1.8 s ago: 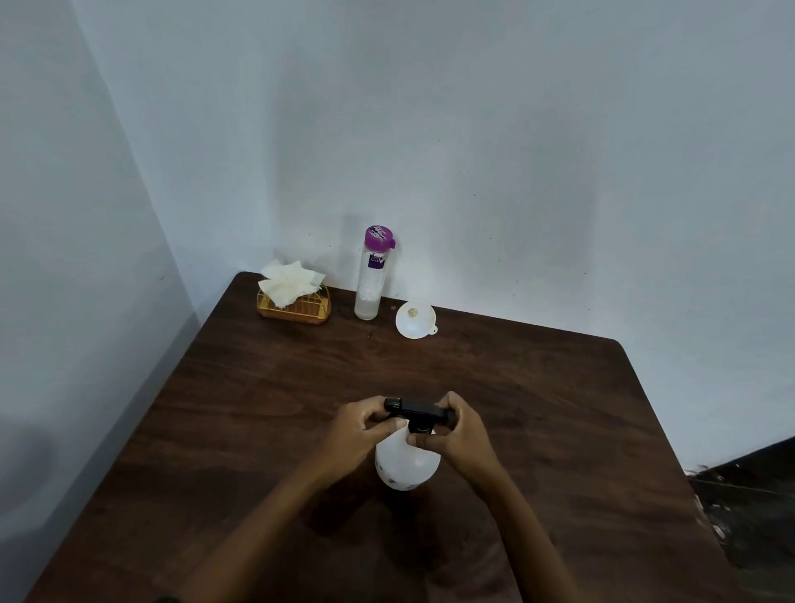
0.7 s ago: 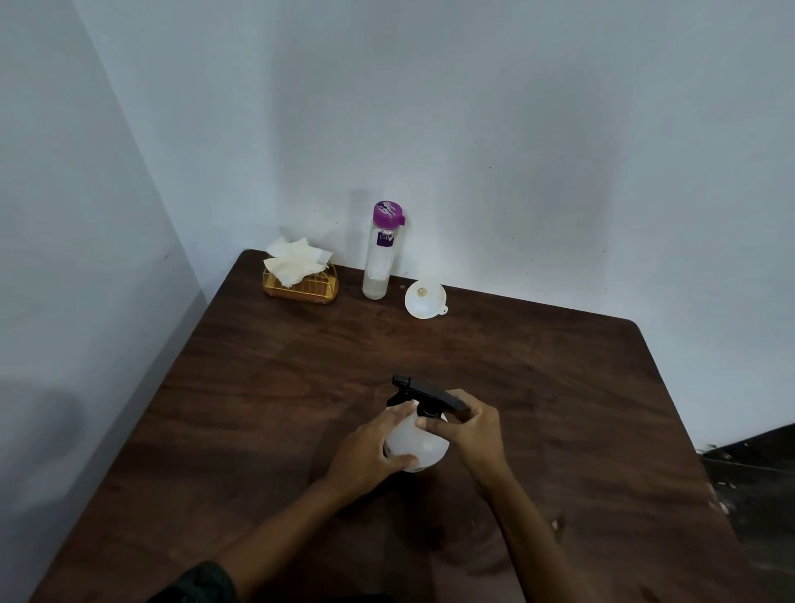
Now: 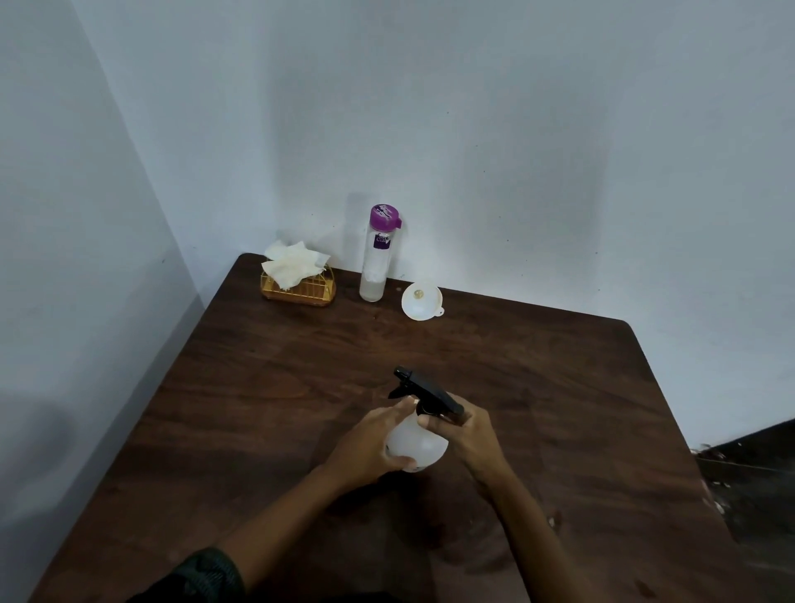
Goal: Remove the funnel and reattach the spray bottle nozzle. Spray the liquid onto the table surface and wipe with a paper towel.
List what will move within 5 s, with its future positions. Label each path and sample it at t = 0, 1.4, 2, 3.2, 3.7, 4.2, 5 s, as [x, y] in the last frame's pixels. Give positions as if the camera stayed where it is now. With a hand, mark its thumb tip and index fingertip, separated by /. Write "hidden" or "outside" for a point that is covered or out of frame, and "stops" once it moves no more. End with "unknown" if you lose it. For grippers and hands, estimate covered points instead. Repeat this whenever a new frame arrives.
white spray bottle with black nozzle: [419, 435] [462, 483] [473, 524] [498, 541] [510, 542] [517, 408] [510, 303]
left hand: [420, 456]/[413, 391] [475, 538]/[458, 446] [489, 548]/[469, 477] [513, 567]/[503, 492] [521, 565]/[522, 508] [514, 443]/[489, 379] [350, 400]/[351, 387]
right hand: [421, 419]/[421, 397] [459, 400]/[471, 377] [415, 427]/[414, 446] [471, 423]/[464, 450] [500, 426]/[486, 444] [532, 375]/[531, 359] [513, 286]/[522, 271]

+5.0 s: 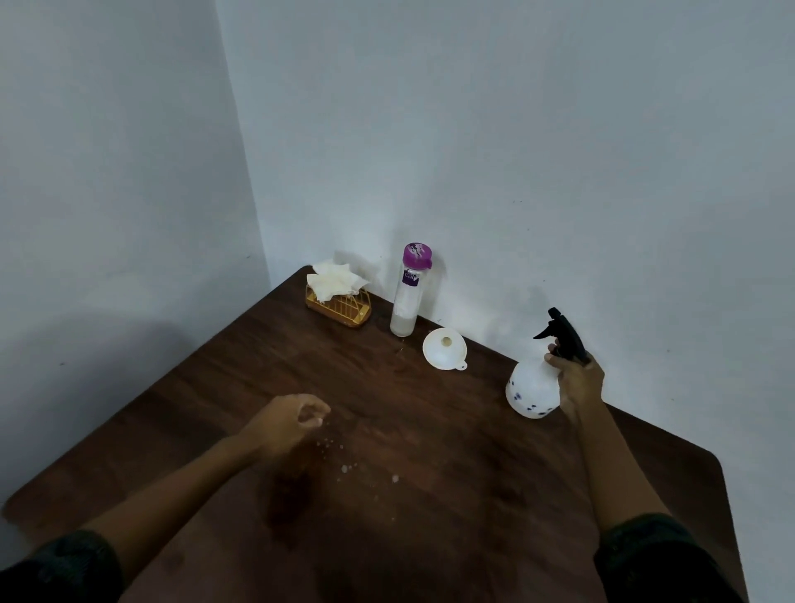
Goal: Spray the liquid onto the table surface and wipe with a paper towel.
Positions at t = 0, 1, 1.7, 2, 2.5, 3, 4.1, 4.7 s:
white paper towel: [334, 282] [334, 282] [339, 284] [333, 290] [339, 327] [337, 409] [392, 526] [411, 486]
left hand: [320, 418]/[329, 407] [281, 349]/[292, 344] [314, 279]/[338, 272] [318, 271]/[339, 270] [310, 297]/[325, 292] [325, 378]/[335, 380] [285, 439]/[298, 413] [277, 446]/[286, 407]
right hand: [540, 360]/[553, 345] [401, 392]/[398, 385] [340, 291]/[346, 293] [344, 294]/[348, 289] [343, 325]/[356, 327] [355, 414]/[365, 408] [382, 549]/[391, 540] [407, 500]/[410, 489]

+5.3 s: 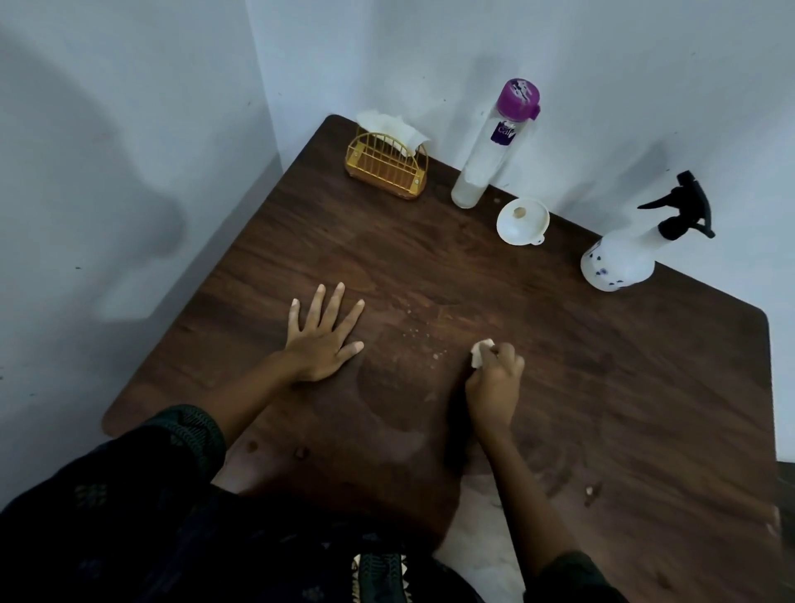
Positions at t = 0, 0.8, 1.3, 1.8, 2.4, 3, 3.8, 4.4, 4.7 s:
white paper towel: [482, 353] [392, 333] [445, 314] [432, 358] [401, 353] [466, 361] [370, 305] [467, 288] [384, 271]
left hand: [362, 340]/[360, 299] [363, 340]/[361, 299] [362, 340]/[360, 299] [353, 342]/[352, 296] [352, 342]/[351, 294] [355, 340]/[352, 292] [339, 383]/[317, 282] stops
right hand: [485, 370]/[479, 354] [397, 336]/[393, 323] [448, 323]/[443, 309] [431, 375]/[427, 360] [399, 358]/[395, 345] [463, 367]/[461, 359] [374, 311]/[368, 290] [466, 303]/[464, 285] [393, 284]/[387, 269]

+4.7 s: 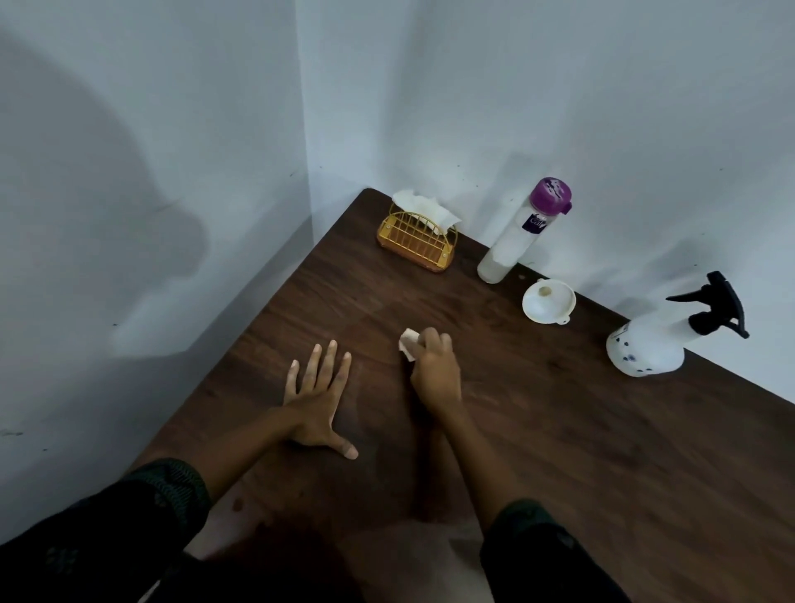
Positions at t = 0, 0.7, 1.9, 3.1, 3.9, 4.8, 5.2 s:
white paper towel: [410, 343] [399, 395] [521, 476] [492, 530] [584, 596] [628, 447] [561, 377]
left hand: [361, 462]/[348, 352] [361, 460]/[347, 354] [372, 428]/[347, 355] [412, 416]/[410, 378] [468, 480]/[460, 432] [416, 437]/[417, 406] [382, 435]/[384, 403]
right hand: [418, 357]/[413, 341] [407, 408]/[397, 390] [519, 486]/[517, 469] [491, 549]/[493, 522] outside/[580, 597] [619, 468]/[617, 449] [561, 394]/[561, 373]

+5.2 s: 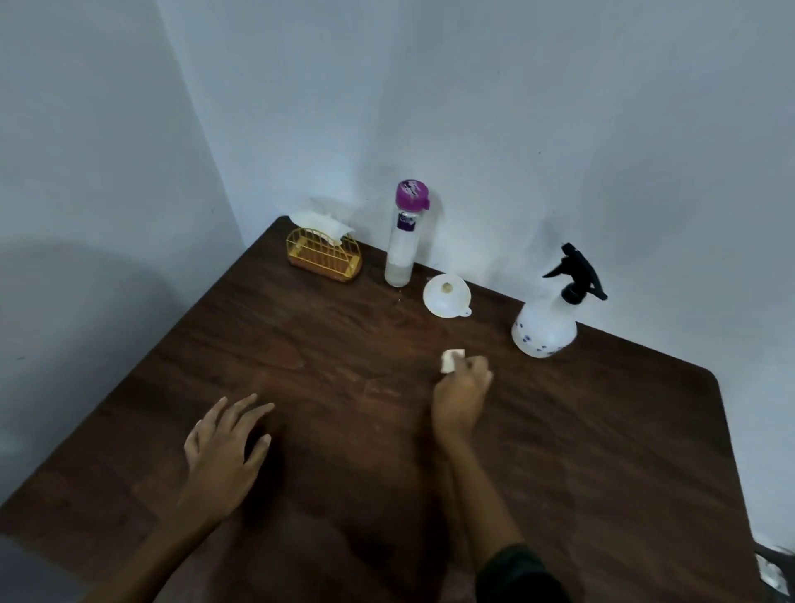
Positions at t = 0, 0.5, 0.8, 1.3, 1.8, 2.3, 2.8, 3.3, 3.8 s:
white paper towel: [452, 361] [385, 300] [282, 334] [408, 493] [385, 545] [401, 510] [464, 518] [563, 526] outside
left hand: [268, 433]/[272, 402] [196, 434]/[204, 406] [200, 416]/[208, 385] [269, 427]/[285, 408] [378, 488]/[396, 477] [390, 500]/[397, 482] [445, 512]/[449, 500] [572, 524]/[559, 522] [705, 600]/[719, 593]
right hand: [452, 377]/[454, 357] [376, 309]/[386, 301] [289, 340]/[281, 327] [424, 502]/[403, 497] [391, 559]/[378, 525] [431, 495]/[406, 486] [476, 540]/[467, 514] [571, 551]/[568, 518] outside/[742, 601]

